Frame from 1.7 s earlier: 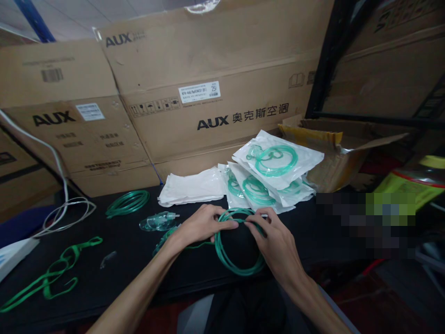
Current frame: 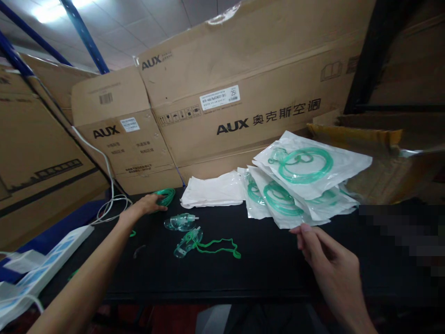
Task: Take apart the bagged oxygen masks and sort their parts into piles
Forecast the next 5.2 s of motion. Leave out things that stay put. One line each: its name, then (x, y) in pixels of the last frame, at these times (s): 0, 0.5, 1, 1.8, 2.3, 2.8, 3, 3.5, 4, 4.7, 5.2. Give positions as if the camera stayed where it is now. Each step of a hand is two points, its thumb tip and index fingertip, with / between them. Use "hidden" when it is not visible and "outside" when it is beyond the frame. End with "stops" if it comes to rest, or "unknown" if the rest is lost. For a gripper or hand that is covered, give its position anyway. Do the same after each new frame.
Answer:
clear green oxygen mask: (188, 242) (188, 242) (188, 242) (214, 223) (220, 230) (223, 243) (222, 247) (223, 248) (227, 253) (224, 259) (242, 242)
green elastic strap: (218, 246) (218, 246) (218, 246) (226, 236) (237, 223) (231, 232) (228, 237) (229, 237) (234, 239) (232, 243) (221, 231)
metal nose clip: hidden hidden hidden hidden (210, 232) (217, 244) (217, 249) (219, 254) (220, 259) (226, 266) hidden
left hand: (167, 203)/(166, 198) (170, 203)/(170, 198) (175, 209)/(174, 208) (216, 237)/(210, 221) (219, 239)/(218, 226) (220, 243)/(226, 228) (224, 246)/(232, 235) (223, 240)/(230, 233) (225, 241)/(231, 242) (223, 239)/(228, 246) (217, 233)/(220, 226)
right hand: (301, 227)/(295, 239) (300, 228)/(295, 242) (274, 237)/(274, 250) (225, 232)/(223, 218) (222, 241)/(233, 211) (227, 254)/(227, 224) (230, 260)/(231, 227) (232, 247)/(233, 231) (240, 229)/(243, 237) (230, 254)/(231, 242) (250, 231)/(248, 227)

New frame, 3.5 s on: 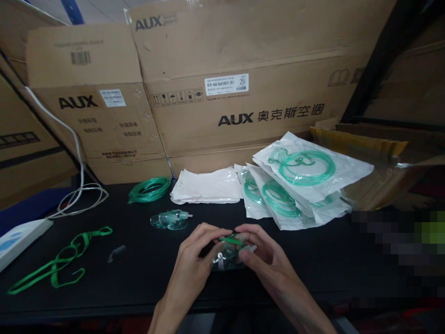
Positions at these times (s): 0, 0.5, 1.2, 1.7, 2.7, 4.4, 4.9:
clear green oxygen mask: (230, 254) (232, 260) (231, 268) (252, 249) (237, 256) (254, 243) (252, 246)
green elastic strap: (232, 239) (236, 242) (235, 246) (222, 232) (220, 270) (198, 239) (166, 228)
metal nose clip: (220, 260) (221, 265) (229, 274) hidden hidden hidden hidden
left hand: (223, 243)/(232, 236) (225, 244)/(233, 245) (223, 241)/(228, 250) (218, 235)/(219, 226) (229, 251)/(232, 264) (204, 253)/(192, 226) (152, 225)/(156, 227)
right hand: (240, 253)/(237, 233) (246, 232)/(246, 239) (237, 261)/(234, 246) (259, 235)/(252, 228) (241, 264)/(221, 237) (264, 242)/(261, 258) unknown

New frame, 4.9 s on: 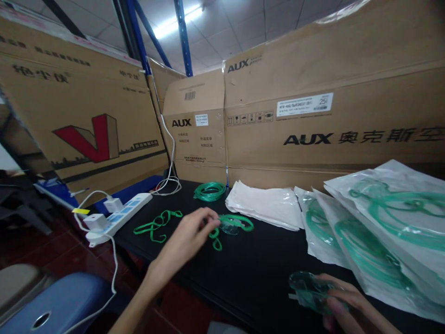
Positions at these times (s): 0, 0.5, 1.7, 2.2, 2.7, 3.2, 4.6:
clear green oxygen mask: (315, 287) (310, 289) (304, 278) (300, 272) (309, 285) (310, 282) (312, 294)
green elastic strap: (228, 227) (166, 222) (175, 221) stops
metal nose clip: hidden hidden (299, 276) (293, 270) (298, 280) (297, 274) (296, 288)
left hand: (219, 221)/(219, 223) (164, 213)/(159, 212) (291, 269)/(294, 272) (286, 267)/(292, 269) (291, 280)/(294, 281) (294, 283)/(299, 287) (297, 302)/(305, 277)

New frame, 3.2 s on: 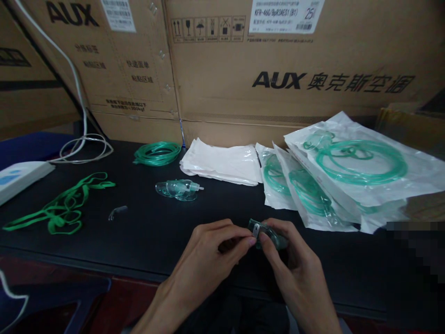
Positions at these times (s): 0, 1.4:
clear green oxygen mask: (268, 236) (270, 247)
metal nose clip: (256, 231) (255, 245)
left hand: (253, 241)/(257, 242) (255, 258)/(264, 234)

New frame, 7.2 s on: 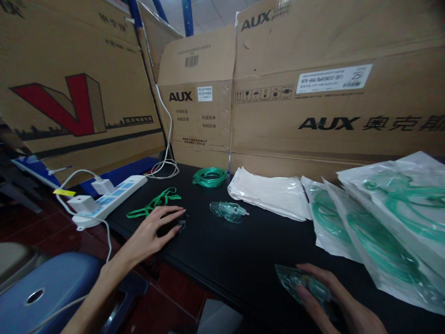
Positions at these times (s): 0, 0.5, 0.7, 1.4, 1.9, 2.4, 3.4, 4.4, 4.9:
clear green oxygen mask: hidden (303, 276) (286, 248) (238, 210) (234, 210) (233, 207) stops
white and clear mask bag: (405, 199) (405, 199) (405, 199) (405, 199) (405, 199) (405, 199) (405, 199) (328, 166) (332, 156)
coiled green oxygen tubing: (417, 210) (417, 210) (417, 210) (417, 210) (417, 210) (417, 210) (417, 210) (331, 173) (345, 184)
clear green oxygen mask with strap: (386, 181) (386, 181) (386, 181) (386, 181) (386, 181) (386, 181) (386, 181) (293, 148) (302, 138)
left hand: (180, 227)/(186, 212) (183, 217)/(189, 215) (182, 217)/(188, 213) (225, 213)/(233, 202) (225, 211)/(232, 202) (221, 203)/(223, 188) (396, 236)/(412, 239) (321, 178)/(320, 167) (315, 177)/(318, 175)

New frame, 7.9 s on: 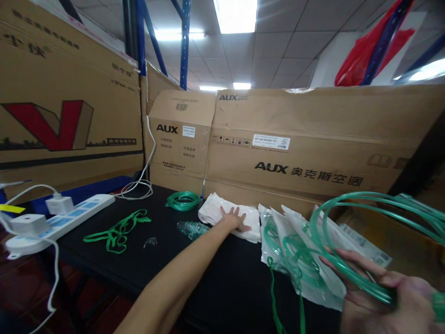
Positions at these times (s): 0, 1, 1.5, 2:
coiled green oxygen tubing: (379, 246) (313, 231) (259, 283) (250, 280)
clear green oxygen mask with strap: hidden (255, 259) (219, 278) (225, 282)
left hand: (248, 225)/(245, 216) (269, 278)/(273, 260) (227, 288)/(231, 272) (230, 288)/(234, 284)
right hand: (385, 271)/(387, 291) (324, 242)/(318, 255) (270, 279)/(271, 269) (237, 293)/(234, 293)

